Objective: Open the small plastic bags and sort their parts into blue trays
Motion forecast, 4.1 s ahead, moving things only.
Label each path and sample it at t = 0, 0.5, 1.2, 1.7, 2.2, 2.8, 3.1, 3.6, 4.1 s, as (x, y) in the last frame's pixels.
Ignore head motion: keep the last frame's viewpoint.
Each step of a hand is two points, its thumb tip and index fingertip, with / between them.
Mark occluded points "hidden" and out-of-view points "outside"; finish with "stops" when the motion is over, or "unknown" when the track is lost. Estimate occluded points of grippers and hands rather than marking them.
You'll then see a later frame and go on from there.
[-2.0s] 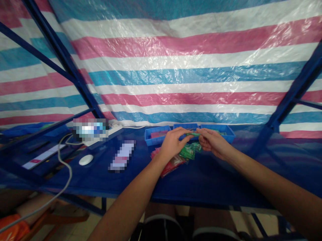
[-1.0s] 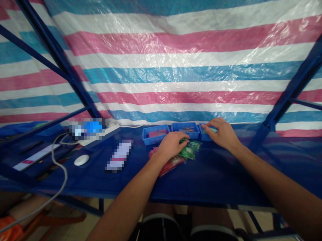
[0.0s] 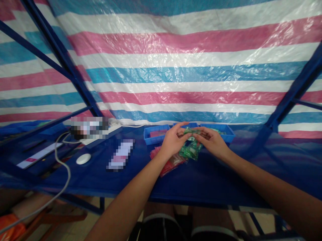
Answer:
small green plastic bag: (191, 131) (190, 132) (191, 131) (193, 136) (198, 139) (191, 132) (191, 134) (197, 138) (192, 130)
left hand: (192, 135)/(190, 124) (194, 136)/(190, 125) (193, 134)/(189, 123) (189, 127)/(194, 136) (199, 148)/(205, 134) (194, 136)/(194, 127) (196, 139)/(190, 121) (195, 142)/(201, 139) (191, 132)/(188, 122)
right hand: (194, 136)/(192, 132) (194, 135)/(194, 134) (194, 137)/(192, 128) (196, 138)/(191, 134) (197, 133)/(195, 127) (194, 136)/(191, 126) (195, 134)/(193, 135) (197, 132)/(195, 132) (194, 137)/(197, 140)

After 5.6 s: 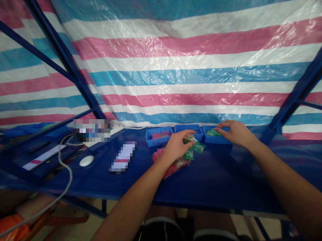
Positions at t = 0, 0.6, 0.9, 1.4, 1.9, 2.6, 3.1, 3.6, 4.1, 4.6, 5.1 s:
small green plastic bag: (189, 139) (191, 138) (191, 135) (195, 141) (193, 132) (192, 134) (193, 134) (196, 138) (193, 134) (213, 123) (213, 122)
left hand: (194, 143)/(196, 133) (196, 140)/(196, 131) (195, 137)/(193, 129) (192, 142)/(200, 129) (196, 141)/(192, 120) (197, 140)/(196, 125) (193, 138)/(194, 126) (200, 145)/(202, 134) (195, 138)/(192, 127) (195, 152)/(195, 144) (196, 153)/(194, 146)
right hand: (216, 129)/(216, 130) (194, 143)/(194, 140) (195, 141)/(193, 136) (198, 136)/(194, 132) (198, 136)/(198, 137) (198, 135)/(200, 139) (200, 132)/(196, 133) (199, 135)/(199, 130) (198, 135)/(198, 135) (215, 124)/(214, 121) (217, 123)/(217, 119)

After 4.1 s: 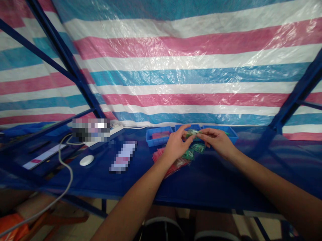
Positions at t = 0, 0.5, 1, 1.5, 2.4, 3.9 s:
small green plastic bag: (193, 134) (213, 122) (214, 122) (212, 132) hidden hidden
small green plastic bag: hidden hidden hidden (190, 144) (195, 134) (195, 132)
left hand: (195, 137)/(193, 127) (195, 152)/(196, 144) (196, 153)/(195, 146) (191, 143)/(196, 142) (195, 137)/(194, 128) (195, 135)/(194, 127)
right hand: (199, 135)/(199, 135) (216, 124)/(215, 121) (218, 123)/(217, 119) (210, 129)/(213, 132) (197, 138)/(197, 135) (199, 134)/(202, 141)

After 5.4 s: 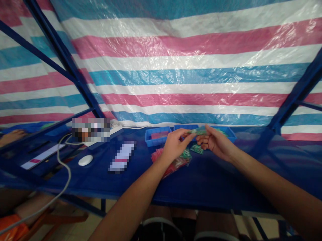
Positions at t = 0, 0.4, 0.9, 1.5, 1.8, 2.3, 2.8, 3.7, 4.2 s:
small green plastic bag: (199, 131) (195, 136) (193, 135) (211, 132) (211, 132) (215, 132) hidden hidden hidden
small green plastic bag: (197, 149) (197, 149) (197, 149) (197, 149) (197, 150) (193, 150) (194, 147) (191, 137) (194, 135)
left hand: (195, 136)/(195, 134) (202, 145)/(194, 128) (196, 138)/(193, 126) (199, 159)/(205, 149) (199, 156)/(201, 150) (197, 152)/(199, 150) (199, 153)/(202, 144) (196, 141)/(192, 126) (194, 136)/(194, 134)
right hand: (205, 126)/(198, 134) (199, 132)/(207, 141) (197, 137)/(196, 135) (211, 131)/(210, 133) (213, 132)/(216, 135) (206, 131)/(204, 130) (202, 134)/(200, 133) (197, 138)/(197, 134) (199, 133)/(197, 134)

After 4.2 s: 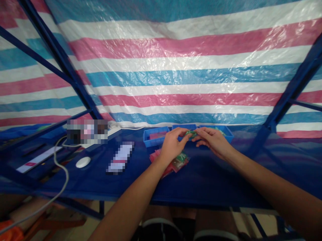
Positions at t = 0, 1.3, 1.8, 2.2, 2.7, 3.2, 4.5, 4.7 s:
small green plastic bag: (191, 135) (194, 134) (209, 131) (209, 132) hidden hidden hidden hidden
small green plastic bag: (181, 158) (181, 158) (181, 158) (181, 157) (191, 137) (193, 137) (191, 134) (194, 138)
left hand: (191, 136)/(191, 134) (192, 135)/(191, 131) (185, 133)/(187, 131) (183, 133)/(186, 127) (192, 136)/(192, 131) (197, 144)/(197, 132) (195, 139)/(192, 125) (195, 142)/(196, 135)
right hand: (196, 132)/(194, 133) (196, 133)/(197, 129) (212, 126)/(215, 129) (185, 163)/(180, 154) (195, 137)/(192, 134) (196, 134)/(196, 128) (196, 133)/(202, 140) (196, 133)/(201, 140)

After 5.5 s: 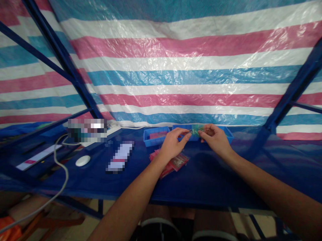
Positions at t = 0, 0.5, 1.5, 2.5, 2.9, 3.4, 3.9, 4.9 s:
small green plastic bag: (197, 131) (192, 134) (213, 131) hidden hidden hidden hidden hidden
red plastic bag of small parts: (179, 161) (179, 161) (178, 160) (192, 133) (192, 135) (197, 141) (191, 140) (191, 137)
left hand: (192, 136)/(192, 132) (191, 136)/(189, 124) (185, 134)/(185, 129) (191, 138)/(189, 129) (191, 137)/(190, 127) (190, 137)/(189, 129) (189, 139)/(187, 129) (190, 134)/(190, 137)
right hand: (197, 132)/(201, 132) (194, 137)/(194, 133) (183, 168)/(177, 160) (198, 132)/(198, 127) (194, 139)/(191, 136) (196, 136)/(195, 135) (195, 136)/(195, 134) (196, 134)/(199, 124)

